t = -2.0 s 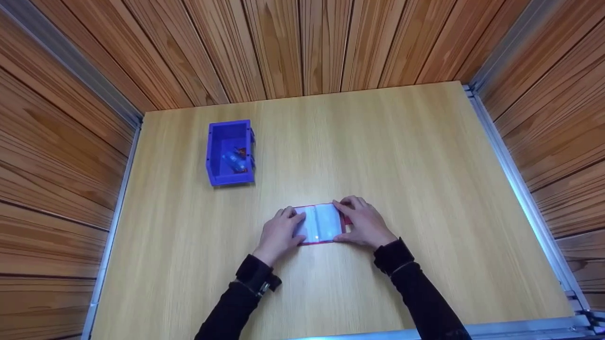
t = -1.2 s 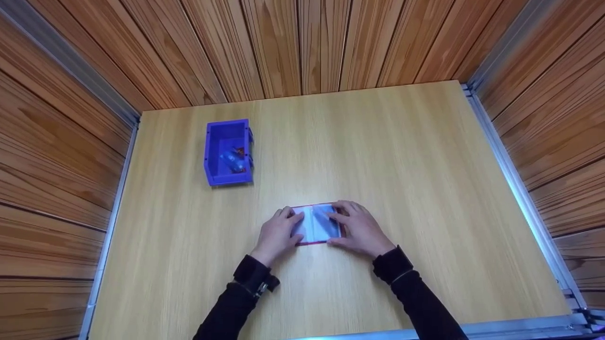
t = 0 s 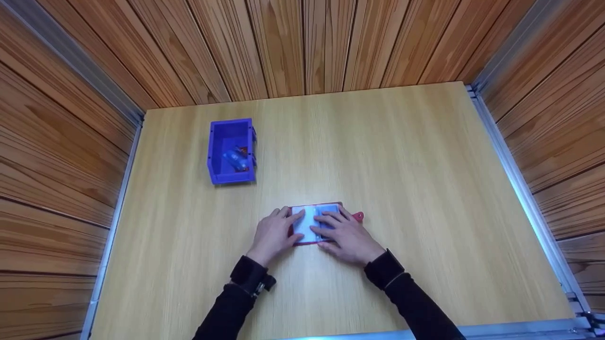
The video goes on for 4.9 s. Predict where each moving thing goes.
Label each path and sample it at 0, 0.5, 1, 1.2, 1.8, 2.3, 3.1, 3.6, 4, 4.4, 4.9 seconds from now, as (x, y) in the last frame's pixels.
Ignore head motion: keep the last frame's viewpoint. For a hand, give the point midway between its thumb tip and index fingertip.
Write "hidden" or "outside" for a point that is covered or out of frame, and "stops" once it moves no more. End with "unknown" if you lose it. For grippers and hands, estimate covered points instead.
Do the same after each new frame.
left hand: (308, 224) (307, 224) (305, 224) (305, 223) (304, 222) (306, 220) (322, 222) (324, 223) (326, 223) (324, 224) (319, 224)
right hand: (319, 237) (332, 223) (342, 220) stops

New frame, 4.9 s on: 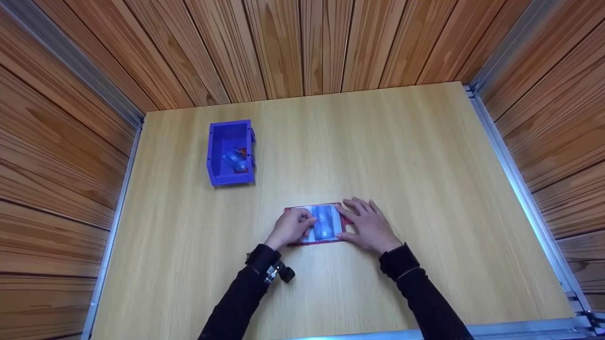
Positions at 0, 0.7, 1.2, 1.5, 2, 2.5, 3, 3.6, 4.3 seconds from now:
blue card: (323, 222) (321, 223) (320, 223) (318, 223) (313, 223) (307, 223) (304, 223) (301, 221) (281, 191)
left hand: (318, 225) (316, 225) (314, 225) (313, 225) (308, 225) (302, 225) (299, 225) (296, 223) (276, 194)

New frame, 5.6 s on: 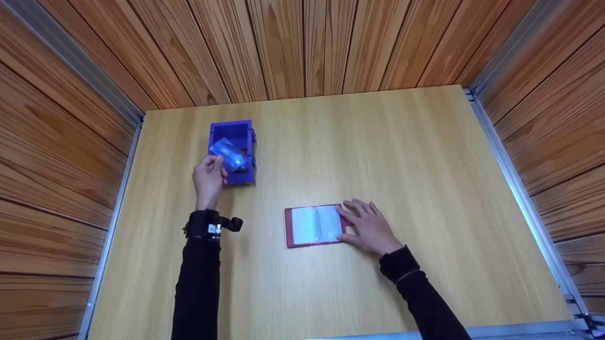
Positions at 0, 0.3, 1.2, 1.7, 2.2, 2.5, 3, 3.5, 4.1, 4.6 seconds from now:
left hand: (228, 160) (224, 159) (229, 160) (232, 168) (230, 169) (232, 170) (238, 147) (313, 219) (327, 231) (327, 228)

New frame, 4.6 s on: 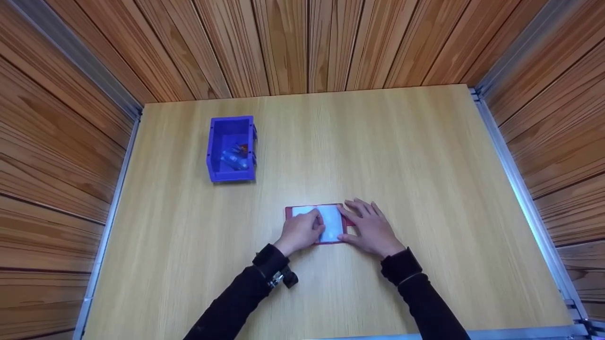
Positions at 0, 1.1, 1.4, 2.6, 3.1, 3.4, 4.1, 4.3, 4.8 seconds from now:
left hand: (328, 227) (330, 229) (325, 223) (306, 220) (304, 222) (303, 221) (320, 220) stops

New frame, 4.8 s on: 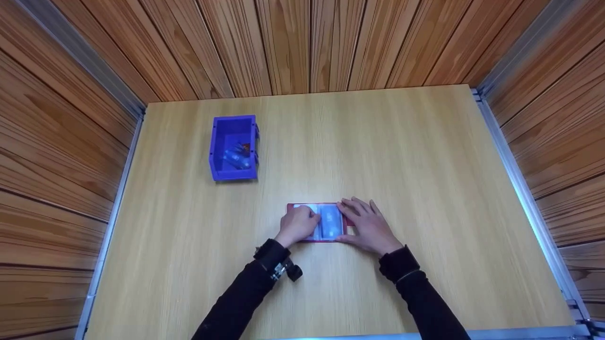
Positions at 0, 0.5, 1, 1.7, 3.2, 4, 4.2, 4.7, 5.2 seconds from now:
blue card: (331, 221) (331, 221) (331, 222) (330, 221) (323, 222) (318, 221) (316, 221) (309, 221) (292, 209)
left hand: (321, 221) (323, 219) (323, 220) (327, 222) (320, 222) (313, 222) (310, 222) (304, 222) (286, 210)

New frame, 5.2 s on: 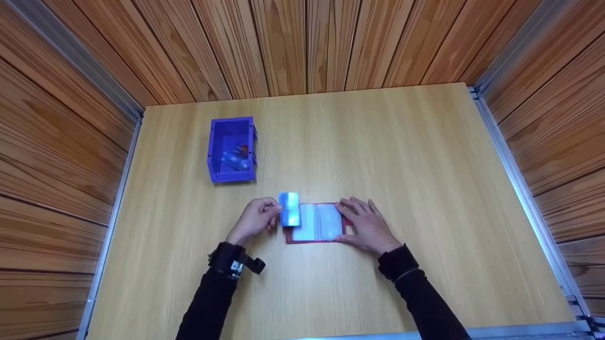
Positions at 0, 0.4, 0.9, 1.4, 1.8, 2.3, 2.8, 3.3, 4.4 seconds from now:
blue card: (290, 210) (264, 184) (227, 154) (220, 149) (224, 154) (233, 160) stops
left hand: (285, 211) (261, 189) (226, 160) (218, 153) (224, 154) (229, 164) (230, 161) (275, 170) (324, 234)

